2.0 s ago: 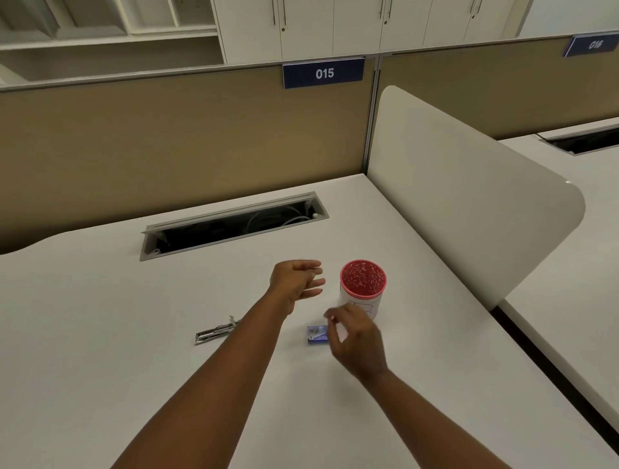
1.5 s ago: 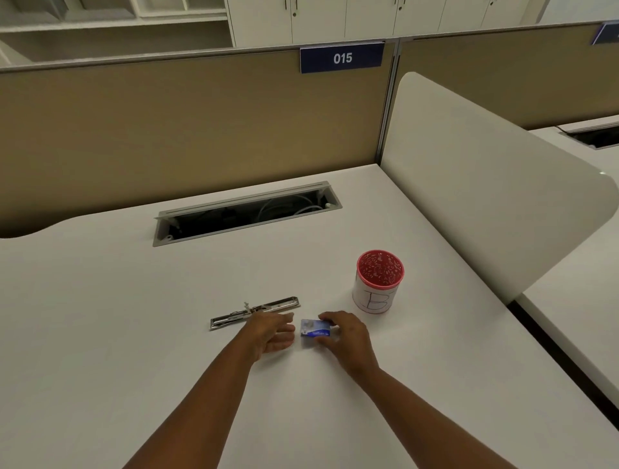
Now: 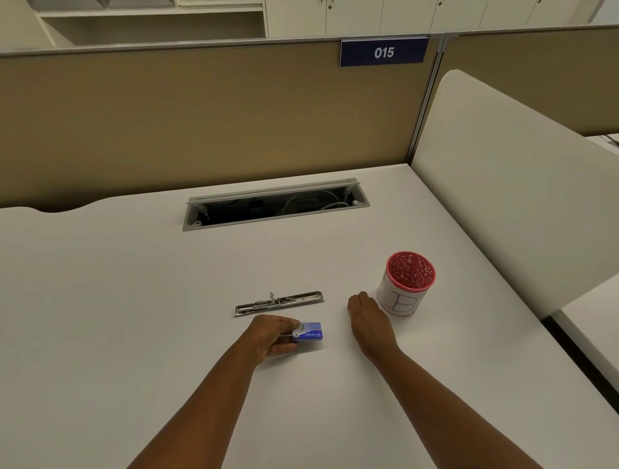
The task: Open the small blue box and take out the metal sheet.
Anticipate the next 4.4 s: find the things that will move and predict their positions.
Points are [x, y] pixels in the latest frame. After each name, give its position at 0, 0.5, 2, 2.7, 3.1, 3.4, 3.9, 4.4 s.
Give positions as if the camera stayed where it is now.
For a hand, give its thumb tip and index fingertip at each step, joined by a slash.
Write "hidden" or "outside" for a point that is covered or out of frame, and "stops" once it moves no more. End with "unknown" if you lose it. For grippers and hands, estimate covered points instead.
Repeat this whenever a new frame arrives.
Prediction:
small blue staple box: [308, 332] [309, 325] [316, 309] [317, 310] [321, 314] [322, 313] [277, 279] [296, 297]
small metal strip of staples: hidden hidden hidden hidden hidden hidden [323, 336] [314, 347]
left hand: [300, 325]/[300, 327] [304, 322]/[302, 322] [303, 307]/[306, 302] [303, 310]/[307, 303] [306, 312]/[312, 307] [312, 312]/[315, 307] [267, 279]/[269, 277] [281, 299]/[287, 293]
right hand: [360, 306]/[352, 303] [414, 259]/[412, 256] [334, 304]/[330, 296] [348, 303]/[341, 304] [346, 309]/[345, 320] [346, 298]/[350, 302] [323, 326]/[328, 325] [331, 291]/[325, 290]

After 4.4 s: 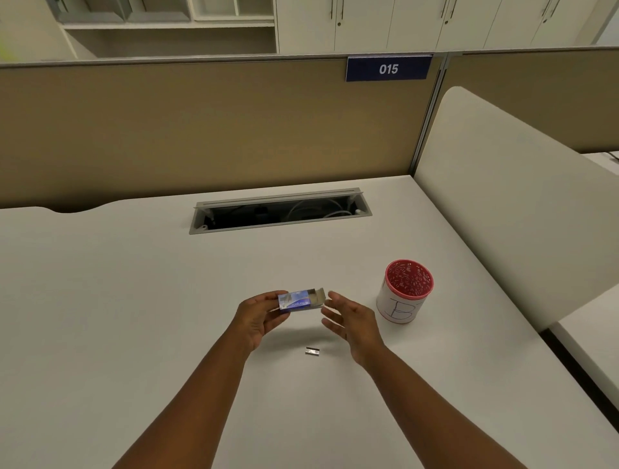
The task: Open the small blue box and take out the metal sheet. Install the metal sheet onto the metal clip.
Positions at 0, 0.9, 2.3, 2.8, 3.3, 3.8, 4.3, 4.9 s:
small blue staple box: [296, 300] [308, 309] [330, 324] stops
silver metal stapler: [281, 310] [281, 310] [261, 300] [259, 296] [250, 295] [251, 295] [256, 305] [259, 304]
small metal strip of staples: [312, 351] [312, 351] [312, 351] [312, 351] [313, 321] [314, 288] [275, 301] hidden
left hand: [281, 302]/[288, 296] [292, 311]/[304, 304] [249, 327]/[256, 322] [263, 301]/[260, 293] [254, 298]/[249, 292] [259, 299]/[253, 292] [282, 309]/[278, 300] [286, 310]/[283, 301]
right hand: [331, 296]/[325, 295] [322, 311]/[327, 293] [301, 300]/[292, 297] [298, 298]/[292, 282] [307, 350]/[299, 342] [316, 290]/[316, 284] [275, 298]/[276, 295] [281, 297]/[279, 296]

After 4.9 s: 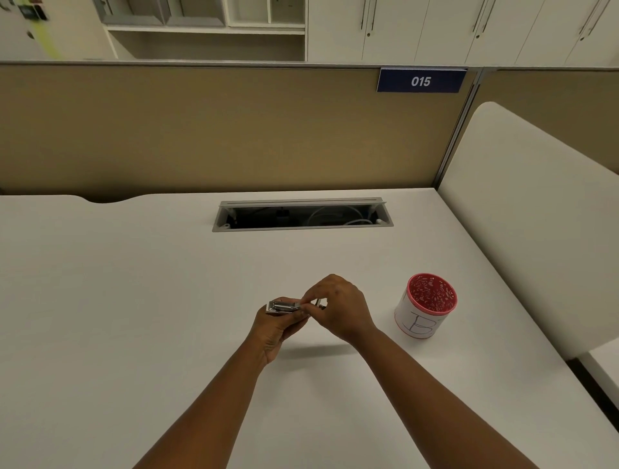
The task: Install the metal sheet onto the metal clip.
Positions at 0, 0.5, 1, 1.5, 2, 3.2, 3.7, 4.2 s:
silver metal stapler: [294, 307] [299, 305] [313, 300] [311, 297] [309, 295] [314, 306] [311, 305] [302, 317]
left hand: [305, 314]/[303, 305] [305, 309]/[302, 300] [303, 316]/[300, 302] [297, 308]/[295, 297] [292, 307]/[290, 296] [304, 300]/[310, 302] [290, 302]/[296, 293] [289, 330]/[285, 302]
right hand: [302, 301]/[300, 299] [309, 293]/[304, 290] [326, 297]/[322, 285] [330, 293]/[306, 279] [335, 298]/[327, 270] [307, 309]/[308, 306] [315, 311]/[315, 299] [322, 324]/[316, 306]

